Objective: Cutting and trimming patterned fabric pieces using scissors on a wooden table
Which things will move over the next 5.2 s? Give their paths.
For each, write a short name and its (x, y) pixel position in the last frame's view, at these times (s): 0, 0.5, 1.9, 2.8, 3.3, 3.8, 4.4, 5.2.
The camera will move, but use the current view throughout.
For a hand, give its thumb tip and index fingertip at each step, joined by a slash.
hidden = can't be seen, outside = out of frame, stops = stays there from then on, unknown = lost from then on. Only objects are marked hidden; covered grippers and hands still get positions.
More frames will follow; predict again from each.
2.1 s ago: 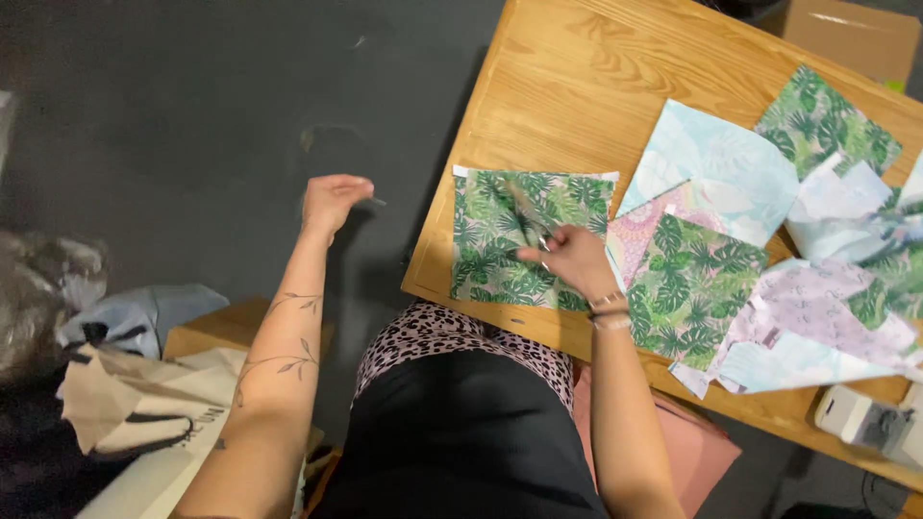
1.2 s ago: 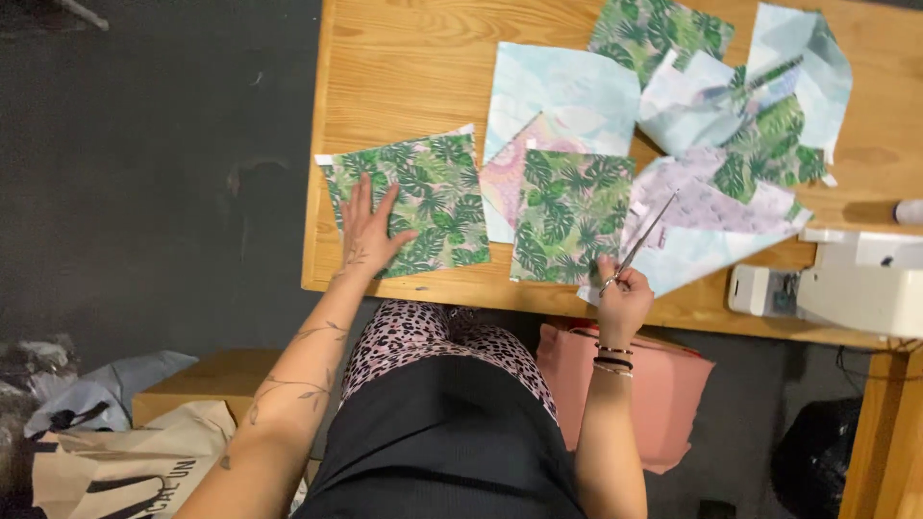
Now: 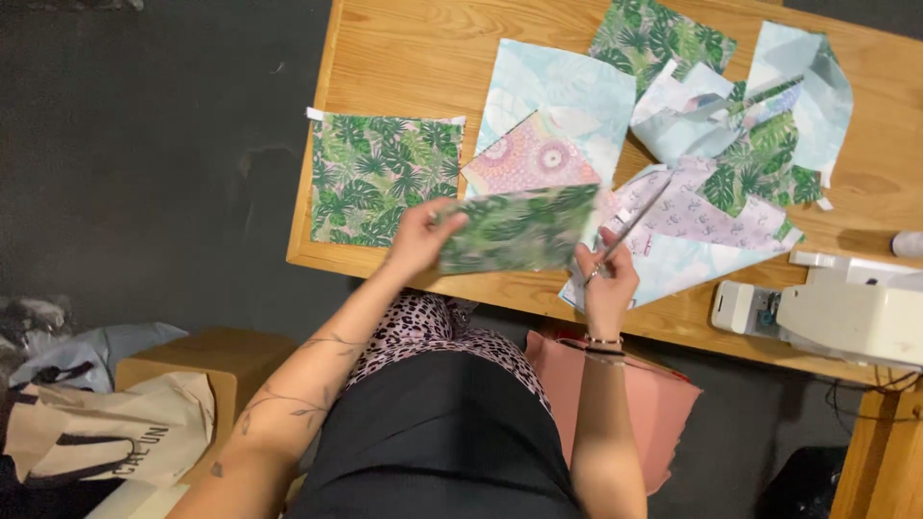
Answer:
metal scissors: (625, 231) (547, 207) (599, 202) (574, 198) (583, 220) (587, 240) (605, 261) (654, 250)
green leaf-print fabric square: (519, 229) (392, 190) (363, 124) (363, 124) hidden hidden hidden hidden
pink mandala and green leaf fabric square: (529, 161) (529, 161) (533, 155) (401, 207) (388, 188) (371, 151) stops
green leaf fabric rectangle with pale blue back: (562, 101) (562, 101) (562, 101) (562, 101) (562, 101) (562, 101) (552, 150) (473, 192)
left hand: (463, 221)/(463, 206) (344, 164)/(343, 164) (520, 226)/(546, 193) (370, 161)/(370, 168) (334, 158)/(333, 152) (422, 164)/(433, 161) (481, 174)/(492, 172) (508, 163)/(510, 159)
right hand: (577, 248)/(589, 262) (510, 225)/(522, 239) (529, 211)/(545, 227) (518, 209)/(530, 227) (548, 226)/(536, 236) (552, 248)/(554, 276) (563, 260)/(557, 290) (566, 226)/(620, 234)

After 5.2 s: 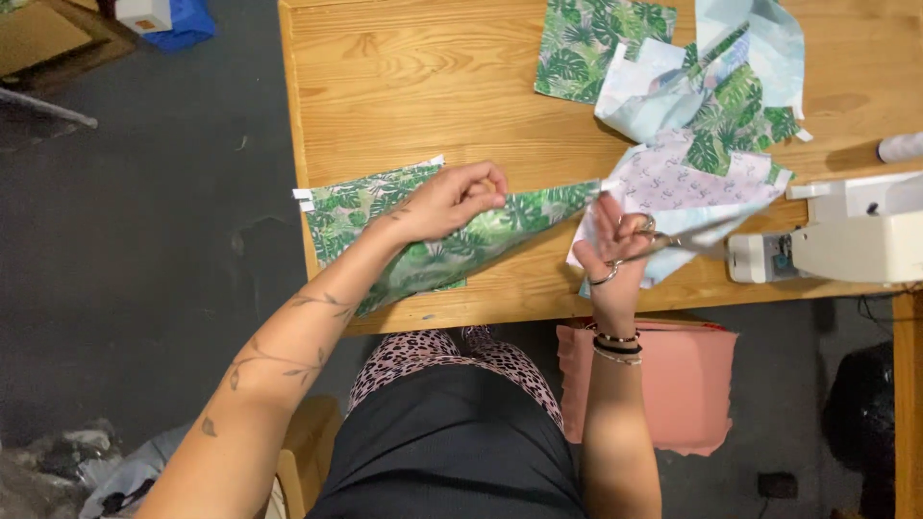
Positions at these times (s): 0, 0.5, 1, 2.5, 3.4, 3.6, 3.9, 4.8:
metal scissors: (660, 242) (628, 218) (591, 194) (688, 254) (612, 223) (600, 213) (569, 222) (651, 128)
green leaf fabric rectangle with pale blue back: (476, 238) (433, 253) (378, 263) (326, 261) stops
notched pale blue and lilac fabric piece: (685, 180) (685, 180) (685, 180) (685, 180) (472, 200) (400, 186) (380, 188) (394, 188)
green leaf fabric rectangle with pale blue back: (692, 226) (692, 226) (692, 226) (692, 226) (577, 163) (537, 161) (511, 165) (537, 126)
left hand: (500, 201)/(500, 197) (364, 271)/(363, 249) (276, 278)/(282, 269) (552, 283)/(551, 265) (442, 227)/(436, 217) (357, 182)/(340, 162) (364, 206)/(310, 182) (424, 272)/(415, 266)
right hand: (571, 242)/(623, 233) (539, 201)/(585, 206) (515, 190)/(551, 189) (648, 256)/(686, 263) (558, 243)/(575, 244) (558, 225)/(571, 232) (539, 227)/(542, 234) (596, 148)/(618, 165)

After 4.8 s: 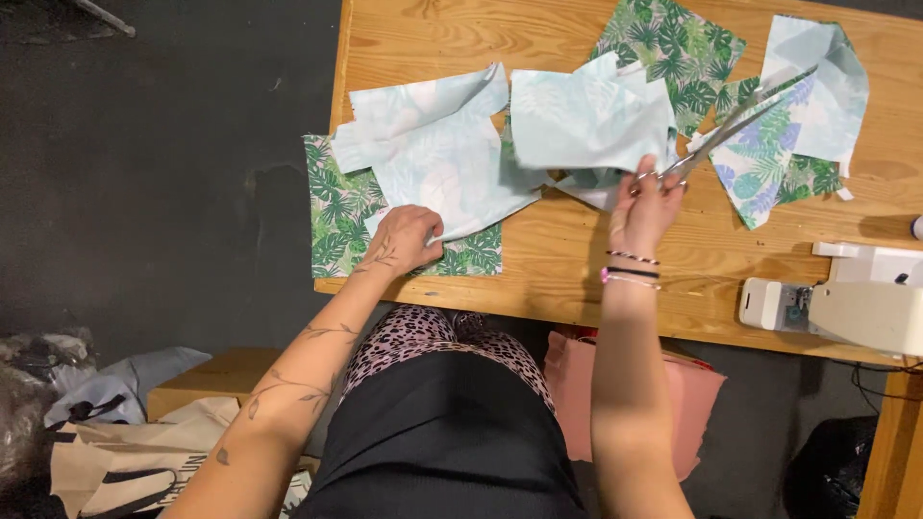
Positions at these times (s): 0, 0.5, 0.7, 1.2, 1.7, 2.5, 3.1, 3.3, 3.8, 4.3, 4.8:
metal scissors: (707, 147) (649, 166) (609, 189) (539, 252) (514, 246) (503, 250) (465, 222) (471, 217) (523, 221) (482, 181) (477, 132)
notched pale blue and lilac fabric piece: (430, 156) (421, 153) (419, 148) (421, 149) (422, 143) (422, 155) (422, 155) (422, 155) (432, 179) (418, 192) (420, 190)
green leaf fabric rectangle with pale blue back: (588, 123) (564, 137) (558, 147) stops
thin pale fabric strip: hidden hidden hidden (482, 219) (486, 215) (352, 241) hidden hidden hidden hidden hidden
left hand: (441, 246)/(434, 238) (474, 241)/(467, 235) (470, 236)/(463, 236) (456, 227)/(458, 230) (487, 198)/(484, 196) (355, 237)/(350, 232) (263, 256)/(261, 245) (317, 175)/(311, 163) (427, 137)/(429, 118) (395, 155)/(408, 133) (397, 157)/(411, 136)
right hand: (646, 157)/(663, 179) (633, 164)/(604, 186) (561, 216)/(565, 234) (528, 299)/(556, 277) (519, 293)/(548, 276) (508, 291)/(544, 285) (474, 267)/(503, 260) (469, 260)/(503, 260) (494, 255)/(520, 268) (474, 206)/(471, 227) (460, 159)/(464, 183)

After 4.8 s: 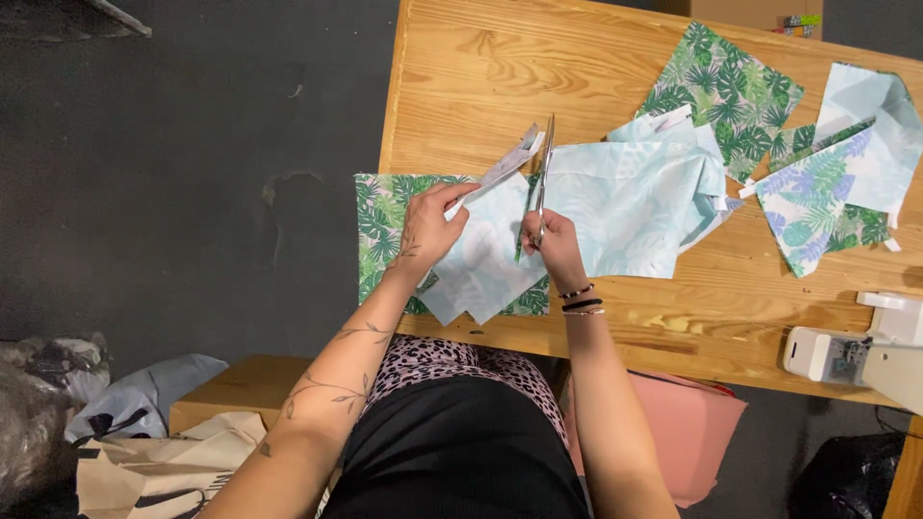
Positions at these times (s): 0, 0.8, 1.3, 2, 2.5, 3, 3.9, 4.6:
metal scissors: (542, 185) (631, 205) (681, 239) (775, 247) (773, 299) (586, 298) (593, 292) (587, 276)
notched pale blue and lilac fabric piece: (479, 238) (472, 225) (492, 213) (489, 201) (461, 216) (453, 222) (449, 233) (457, 234)
green leaf fabric rectangle with pale blue back: (620, 206) (636, 197) (641, 201) (653, 192) (822, 175) (773, 170) stops
left hand: (463, 209)/(477, 189) (433, 183)/(444, 174) (438, 197)/(446, 175) (527, 280)/(533, 265) (477, 287)/(491, 280) (469, 295)/(486, 283) (557, 271)/(554, 257) (569, 259)/(569, 253)
right hand: (524, 211)/(526, 234) (602, 231)/(607, 233) (643, 256)/(642, 260) (710, 240)/(725, 256) (752, 279)/(751, 288) (573, 329)/(599, 339) (583, 309)/(598, 325) (575, 296)/(596, 309)

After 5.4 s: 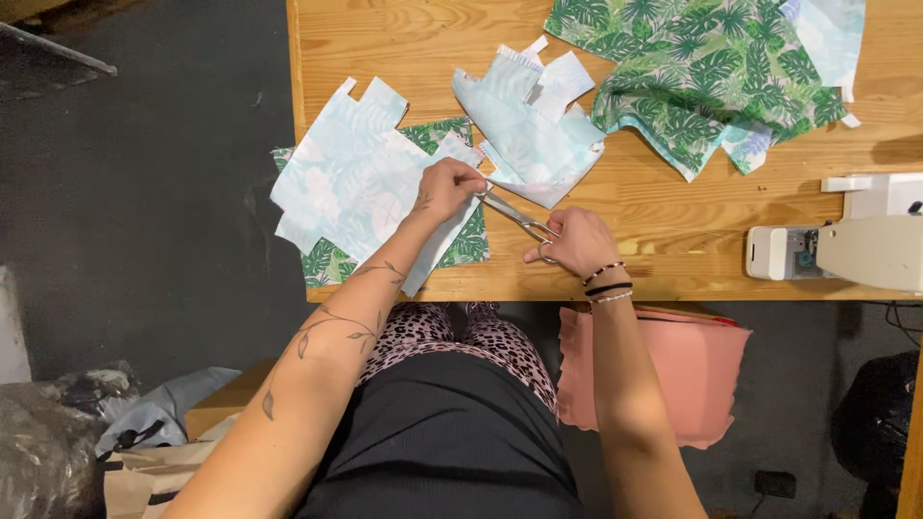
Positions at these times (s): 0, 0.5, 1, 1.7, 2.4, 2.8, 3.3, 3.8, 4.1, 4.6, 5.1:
metal scissors: (522, 219) (507, 207) (481, 152) (481, 95) (568, 145) (609, 137) (561, 209) (547, 240) (562, 236) (590, 253) (531, 256)
notched pale blue and lilac fabric piece: (368, 180) (375, 186) (366, 194) (387, 208) (378, 210) stops
green leaf fabric rectangle with pale blue back: (699, 69) (699, 69) (699, 69) (699, 69) (699, 69) (688, 54) (644, 140) stops
notched pale blue floral fabric piece: (528, 123) (528, 123) (528, 123) (528, 123) (528, 123) (521, 110) (493, 123) (493, 123) (493, 123) (493, 119) (489, 133)
left hand: (485, 186)/(484, 178) (392, 187)/(390, 183) (281, 254)/(269, 252) (327, 272)/(325, 273) (302, 258)/(306, 251) unknown
right hand: (527, 261)/(555, 247) (510, 248)/(539, 244) (471, 193)/(488, 193) (481, 141)/(488, 136) (534, 152)/(554, 165) (562, 161)/(588, 167) (532, 232)/(532, 237) (544, 260)/(536, 286) (557, 254)/(541, 277) (579, 274)/(558, 296) (537, 284)/(534, 309)

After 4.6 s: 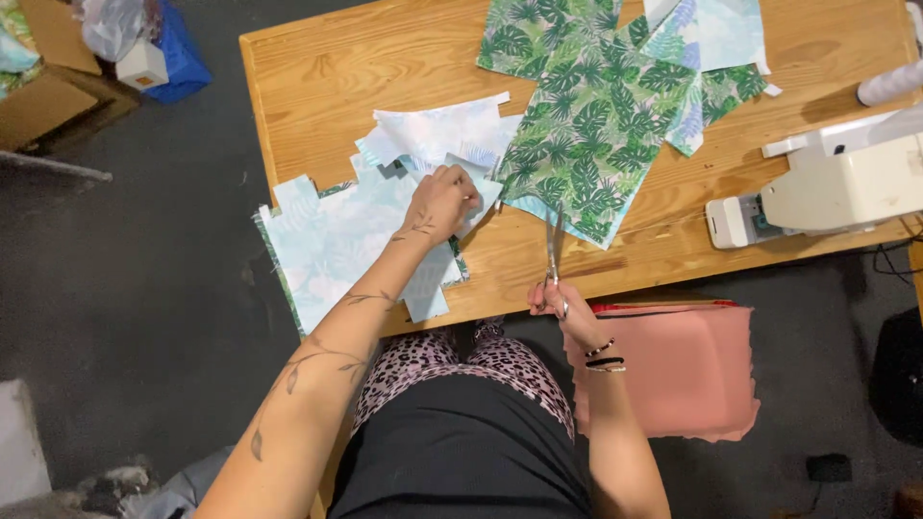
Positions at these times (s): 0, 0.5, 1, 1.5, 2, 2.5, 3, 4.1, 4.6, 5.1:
metal scissors: (554, 255) (495, 266) (473, 238) (472, 236) (515, 244) (473, 233) (463, 216) (498, 203) (493, 191) (448, 199)
notched pale blue floral fabric piece: (440, 151) (434, 163) (432, 166) (435, 164) (435, 156) (431, 160) (429, 159) (360, 229) (358, 258) (351, 256)
left hand: (477, 203)/(471, 204) (423, 211)/(433, 213) (412, 213)/(413, 219) (438, 237)/(441, 237) (486, 218)/(462, 204) (452, 220)/(444, 236) (454, 222)/(446, 236) (341, 295)/(342, 318) (318, 317)/(313, 320) (313, 302)/(311, 311)
right hand: (547, 277)/(534, 302) (504, 290)/(510, 317) (485, 258)/(486, 288) (473, 256)/(489, 281) (515, 269)/(515, 296) (481, 252)/(478, 289) (452, 243)/(463, 269) (458, 227)/(469, 232) (450, 214)/(474, 204) (430, 227)/(457, 206)

